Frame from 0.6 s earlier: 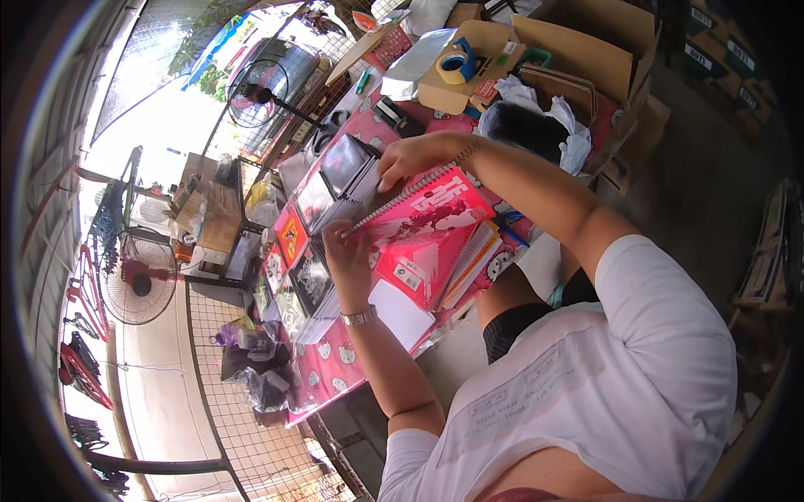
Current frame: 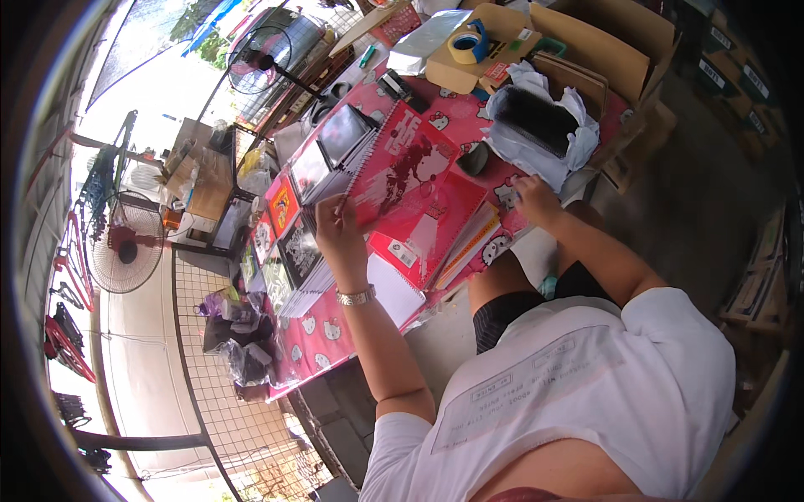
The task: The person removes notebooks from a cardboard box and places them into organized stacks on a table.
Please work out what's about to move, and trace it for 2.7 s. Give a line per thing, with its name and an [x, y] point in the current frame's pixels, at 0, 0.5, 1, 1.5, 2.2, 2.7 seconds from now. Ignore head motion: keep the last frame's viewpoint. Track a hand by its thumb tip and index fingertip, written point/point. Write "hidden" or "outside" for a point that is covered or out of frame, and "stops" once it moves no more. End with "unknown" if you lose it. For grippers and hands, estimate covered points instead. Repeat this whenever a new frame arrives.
red spiral notebook with printed cover: [402, 169] [405, 164] [407, 161] [310, 250] [377, 300] [375, 296]
blue-handled pliers: [442, 214] [382, 214] [378, 225] [452, 342] [466, 343] [500, 209]
left hand: [345, 201]/[349, 202] [347, 202]/[354, 205] [355, 213]/[356, 208] [290, 305]/[288, 299] [356, 332]/[356, 331] [409, 285]/[382, 275]
right hand: [513, 201]/[512, 179] [384, 228]/[361, 204] [382, 231]/[367, 212] [438, 350]/[433, 340] [473, 349]/[450, 347] [496, 181]/[500, 175]

